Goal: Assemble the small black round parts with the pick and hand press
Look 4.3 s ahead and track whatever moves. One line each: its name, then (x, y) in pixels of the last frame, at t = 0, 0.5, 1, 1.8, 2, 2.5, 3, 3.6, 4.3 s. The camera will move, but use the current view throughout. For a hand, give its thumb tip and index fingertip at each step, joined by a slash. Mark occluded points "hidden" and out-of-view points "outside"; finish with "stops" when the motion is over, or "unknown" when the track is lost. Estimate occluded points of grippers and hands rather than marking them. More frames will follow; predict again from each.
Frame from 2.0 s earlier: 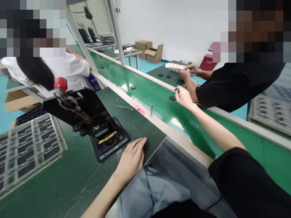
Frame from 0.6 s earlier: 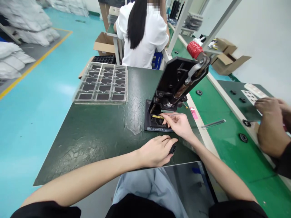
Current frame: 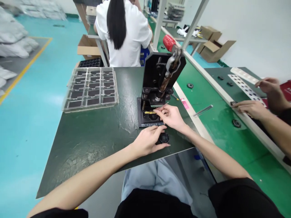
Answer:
thin metal pick: (163, 107) (160, 108) (160, 107) (162, 106) (163, 106) (182, 121) (176, 131) (174, 131) (188, 129)
left hand: (170, 147)/(166, 130) (159, 143)/(171, 141) (162, 144)/(163, 134) (166, 145)/(168, 136) (166, 144)/(167, 134) (166, 144)/(165, 131) (166, 144)/(164, 129) (166, 144)/(164, 129) (166, 144)/(164, 132)
right hand: (153, 110)/(157, 113) (152, 110)/(158, 113) (153, 108)/(158, 112) (153, 109)/(158, 113) (153, 109)/(157, 113) (169, 125)/(170, 128) (169, 132)/(167, 135) (168, 133)/(167, 136) (177, 130)/(177, 132)

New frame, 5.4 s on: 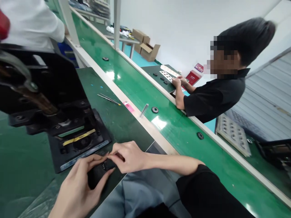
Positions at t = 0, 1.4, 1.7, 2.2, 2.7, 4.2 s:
thin metal pick: hidden (121, 168) (116, 171) (127, 143) (117, 150) (192, 138)
small black round part: (103, 170) (109, 161) (109, 161) (106, 168) (107, 171) (109, 166)
right hand: (107, 158)/(112, 157) (97, 182)/(94, 175) (98, 182)/(94, 174) (119, 148)/(118, 151) (108, 159)/(108, 162) (182, 135)/(184, 134)

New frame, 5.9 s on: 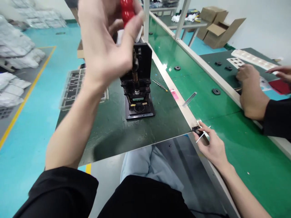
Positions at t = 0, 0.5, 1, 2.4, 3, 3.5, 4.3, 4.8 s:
thin metal pick: (203, 134) (196, 143) hidden hidden (239, 78) (241, 135) (176, 118) (146, 100)
small black round part: (140, 108) (140, 108) (140, 108) (225, 83) (227, 82) (234, 82) hidden hidden
small black round part: (197, 130) (196, 129) (196, 129) (196, 129) (196, 129) (196, 129) (151, 125) (144, 129)
red-handled hand press lever: (129, 12) (141, 88) hidden (131, 34) stops
left hand: (142, 19)/(141, 3) (145, 81)/(140, 85) unknown
right hand: (194, 135)/(198, 130) (190, 138)/(183, 131) (141, 115)/(141, 111) (217, 87)/(224, 86) (229, 81)/(233, 84) (243, 135)/(228, 133) (167, 118)/(164, 119) (140, 103)/(143, 106)

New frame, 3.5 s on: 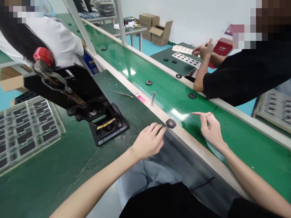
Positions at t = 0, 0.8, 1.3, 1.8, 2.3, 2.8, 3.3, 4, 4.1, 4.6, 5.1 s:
thin metal pick: (200, 114) (146, 126) (112, 119) (110, 124) (128, 128) (130, 137) (129, 141) (136, 129) (140, 137) (134, 145) (133, 146)
small black round part: (171, 124) (129, 141) (123, 149) stops
left hand: (162, 137)/(164, 129) (126, 141)/(129, 135) (123, 152)/(125, 141) (130, 155)/(123, 141) (130, 154)/(121, 142) (130, 152)/(121, 140) (130, 152)/(121, 140) (131, 151)/(120, 143) stops
right hand: (200, 115)/(192, 116) (138, 130)/(137, 131) (107, 124)/(112, 126) (105, 127)/(113, 130) (120, 135)/(125, 138) (126, 143)/(127, 146) (126, 144)/(127, 148) (135, 132)/(127, 133) (138, 137)/(126, 137) (140, 145)/(136, 146) (138, 145)/(134, 148)

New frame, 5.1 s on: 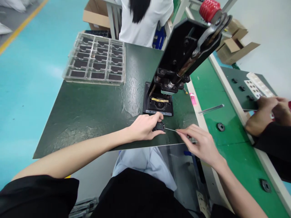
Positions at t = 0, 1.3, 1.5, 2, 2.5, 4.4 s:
thin metal pick: (175, 131) (174, 126) (172, 124) (173, 122) (183, 120) (257, 176)
small black round part: (221, 127) (221, 127) (221, 127) (221, 127) (221, 127) (250, 171)
left hand: (163, 133)/(161, 120) (166, 133)/(161, 126) (166, 131)/(161, 126) (164, 128)/(159, 126) (167, 132)/(161, 123) (161, 133)/(160, 117)
right hand: (181, 134)/(175, 133) (177, 128)/(176, 128) (173, 124)/(174, 127) (175, 120)/(175, 121) (177, 122)/(177, 126) (243, 164)/(238, 155)

